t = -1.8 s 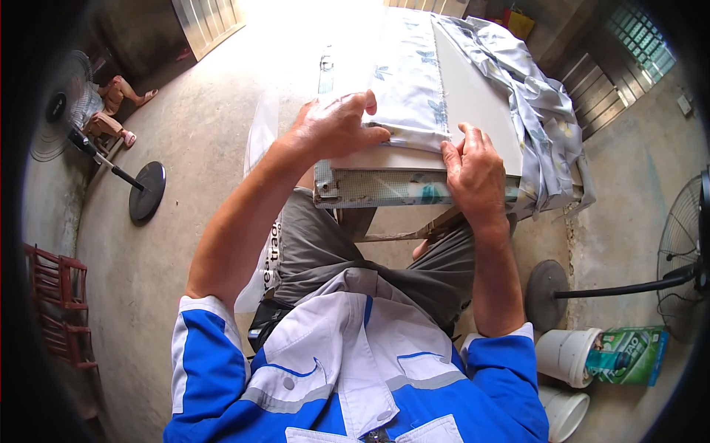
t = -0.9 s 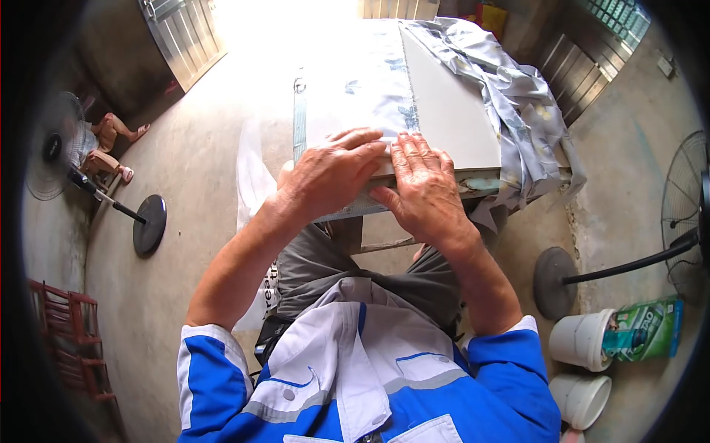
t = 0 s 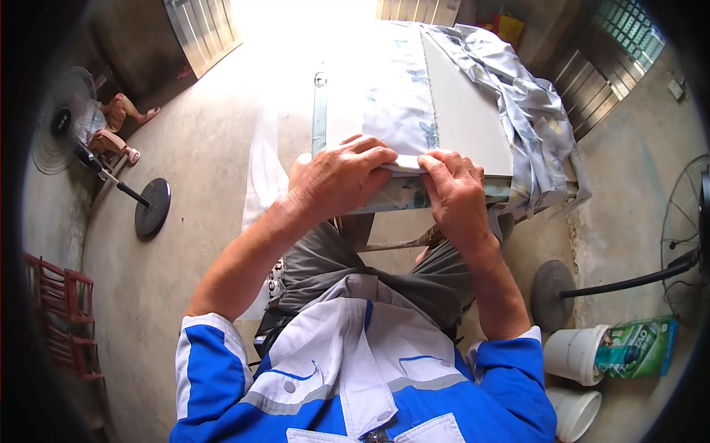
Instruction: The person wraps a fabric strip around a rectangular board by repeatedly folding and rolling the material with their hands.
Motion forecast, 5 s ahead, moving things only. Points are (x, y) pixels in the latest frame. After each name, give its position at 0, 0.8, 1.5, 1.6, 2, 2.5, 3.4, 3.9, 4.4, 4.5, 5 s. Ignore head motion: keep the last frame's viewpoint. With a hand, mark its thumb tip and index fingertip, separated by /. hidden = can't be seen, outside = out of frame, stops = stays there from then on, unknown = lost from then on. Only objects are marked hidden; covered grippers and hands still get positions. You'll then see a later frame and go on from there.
pale floral fabric strip: (398, 115) (399, 108) (406, 101) (412, 99) (419, 99) (414, 110) (430, 87) (420, 87) (421, 86) (415, 87) (408, 92)
left hand: (384, 174)/(392, 159) (387, 145)/(387, 131) (388, 154)/(389, 143) (386, 152)/(389, 138) (389, 152)/(392, 142) (393, 149)/(391, 146) (426, 163)/(427, 155) (427, 162)/(429, 155) (438, 159)/(428, 150) (435, 160)/(429, 150) (428, 160)/(407, 144)
right hand: (425, 177)/(424, 158) (428, 154)/(439, 135) (373, 184)/(390, 143) (364, 186)/(387, 139) (383, 191)/(412, 148) (445, 146)/(445, 127) (415, 113)/(410, 105) (411, 112)/(406, 105) (414, 119)/(409, 106) (414, 120)/(408, 107) (428, 105)/(422, 95)

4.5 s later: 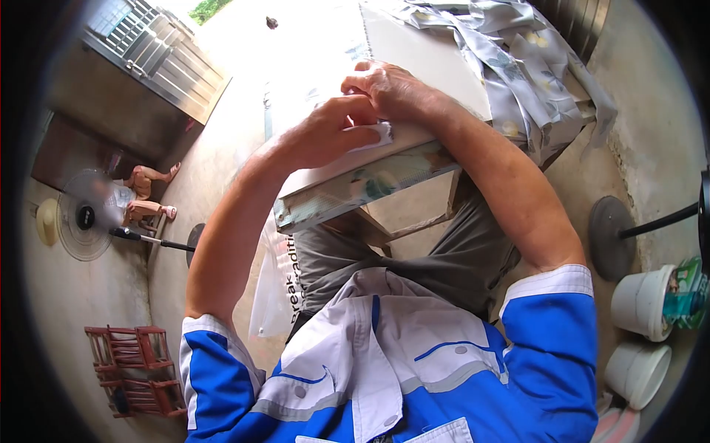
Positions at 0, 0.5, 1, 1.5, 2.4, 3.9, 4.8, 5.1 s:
pale floral fabric strip: (331, 71) (325, 80) (314, 83) (315, 104) (314, 106) (319, 83) (310, 94) (315, 107)
left hand: (377, 138)/(373, 128) (374, 140)/(351, 131) (360, 134)/(347, 123) (317, 164)/(313, 156) (311, 155)/(309, 142) (319, 138)/(318, 122) (327, 176)/(325, 156) (325, 178)/(323, 160)
right hand: (355, 101)/(345, 90) (353, 81)/(347, 74) (366, 185)/(363, 128) (374, 171)/(364, 136) (375, 136)/(365, 123) (342, 174)/(344, 132) (371, 166)/(350, 145) (378, 160)/(362, 143)

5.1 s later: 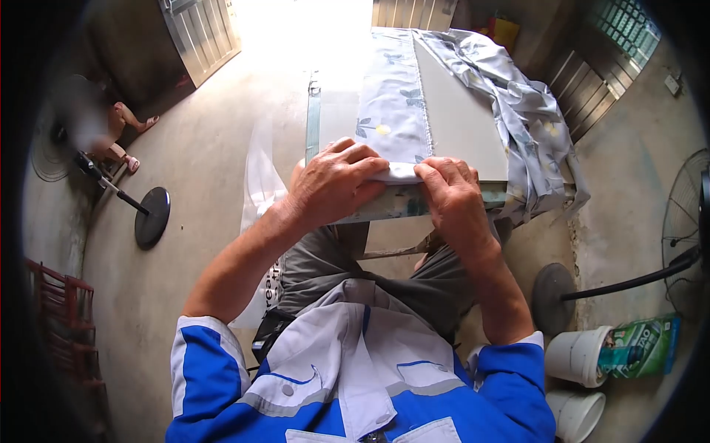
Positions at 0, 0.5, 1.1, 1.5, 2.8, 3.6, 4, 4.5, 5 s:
pale floral fabric strip: (394, 120) (393, 120) (394, 117) (391, 116) (412, 120) (415, 120) (408, 116) (399, 122) (397, 124)
left hand: (377, 185)/(385, 168) (373, 170)/(376, 157) (376, 161)/(363, 144) (376, 161)/(357, 141) (393, 166)/(397, 158) (393, 165)/(397, 158) (391, 165)/(395, 156) (391, 181)/(393, 165) (384, 183)/(393, 168)
right hand: (428, 185)/(420, 167) (429, 174)/(429, 160) (424, 164)/(438, 146) (415, 168)/(429, 142) (519, 318)/(532, 292) (611, 340)/(629, 335) (498, 277)/(519, 270) (431, 183)/(429, 158) (439, 183)/(435, 164)

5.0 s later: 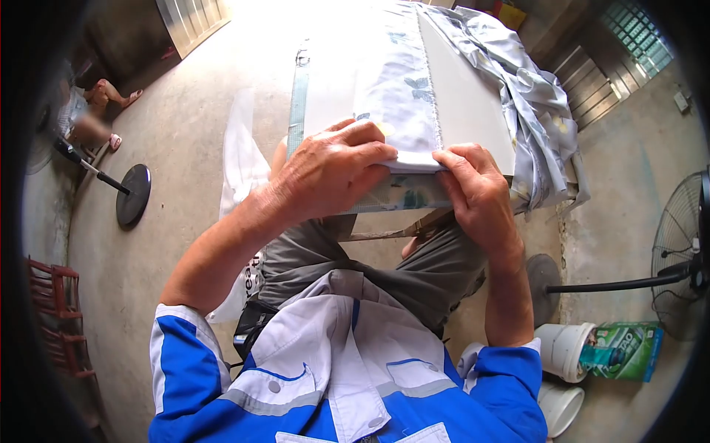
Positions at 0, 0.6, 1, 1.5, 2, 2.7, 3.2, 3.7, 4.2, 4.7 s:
pale floral fabric strip: (399, 104) (401, 98) (401, 97) (413, 89) (407, 96) (403, 102) (403, 95) (400, 95) (415, 90) (414, 83)
left hand: (380, 172)/(393, 156) (383, 147)/(384, 128) (382, 142)/(381, 133) (385, 160)/(398, 138) (381, 178)/(393, 155) (376, 170)/(389, 154) (377, 147)/(380, 120) (381, 142)/(380, 127) (375, 151)/(385, 132) (379, 166)/(387, 150)
right hand: (443, 175)/(441, 154) (446, 154)/(443, 137) (441, 150)/(446, 130) (385, 193)/(403, 147) (419, 179)/(412, 153) (436, 173)/(432, 153) (438, 156)/(436, 135) (437, 155)/(433, 130) (384, 193)/(402, 146) (403, 184)/(406, 150)

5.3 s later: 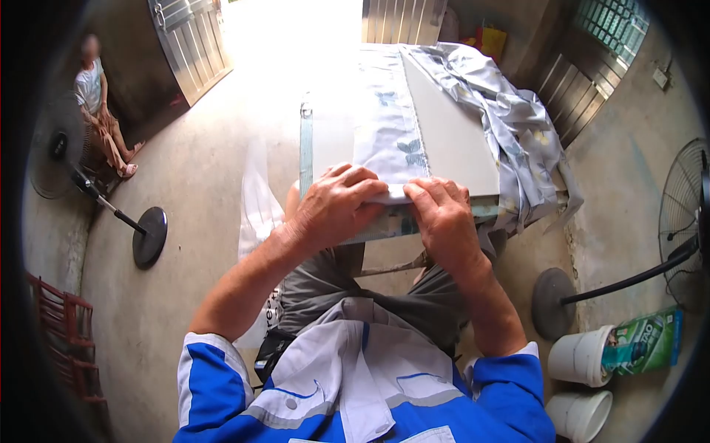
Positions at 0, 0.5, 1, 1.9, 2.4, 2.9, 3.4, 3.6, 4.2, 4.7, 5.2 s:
pale floral fabric strip: (387, 133) (393, 137) (389, 134) (392, 133) (402, 135) (388, 125) (386, 140) (386, 142) (386, 136) stops
left hand: (378, 208)/(383, 190) (373, 190)/(380, 176) (374, 179)/(371, 165) (370, 182)/(376, 167) (372, 182)/(374, 168) (396, 200)/(400, 178) (379, 207)/(387, 194) (376, 200)/(384, 188) (378, 177)/(380, 164) (374, 175)/(376, 169) (399, 221)/(391, 167)
right hand: (416, 206)/(408, 187) (430, 193)/(428, 176) (427, 180)/(427, 165) (402, 190)/(413, 165) (387, 223)/(411, 174) (394, 214)/(408, 176) (421, 207)/(416, 187) (422, 204)/(421, 185) (423, 179)/(427, 163) stops

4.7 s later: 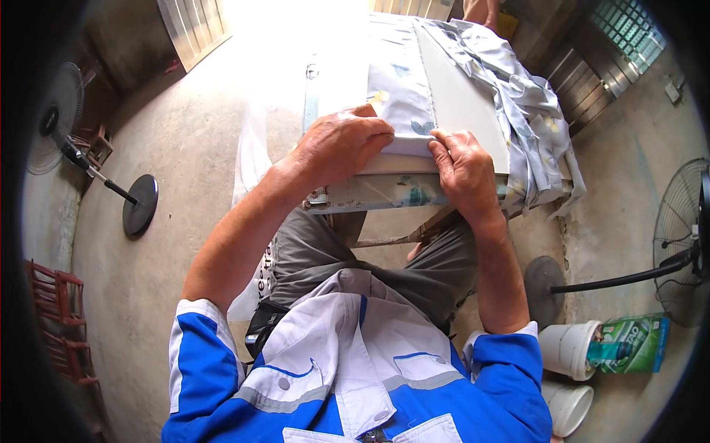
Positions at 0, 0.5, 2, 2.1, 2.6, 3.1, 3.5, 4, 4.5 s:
pale floral fabric strip: (399, 100) (400, 98) (405, 108) (402, 103) (391, 101) (390, 115) (378, 105) (393, 94) (387, 100)
left hand: (386, 141)/(387, 135) (409, 192)/(403, 134) (386, 170)/(397, 153) (391, 146)/(402, 130) (416, 135)/(414, 104) (408, 81)/(407, 63) (396, 63)/(383, 53) (389, 85)/(394, 68) (371, 149)/(380, 135)
right hand: (432, 145)/(436, 132) (431, 147)/(438, 135) (432, 175)/(426, 156) (431, 175)/(425, 157) (427, 172)/(421, 152) (420, 180)/(420, 156) (413, 142)/(407, 123) (417, 136)/(410, 124) (419, 157)/(418, 143)

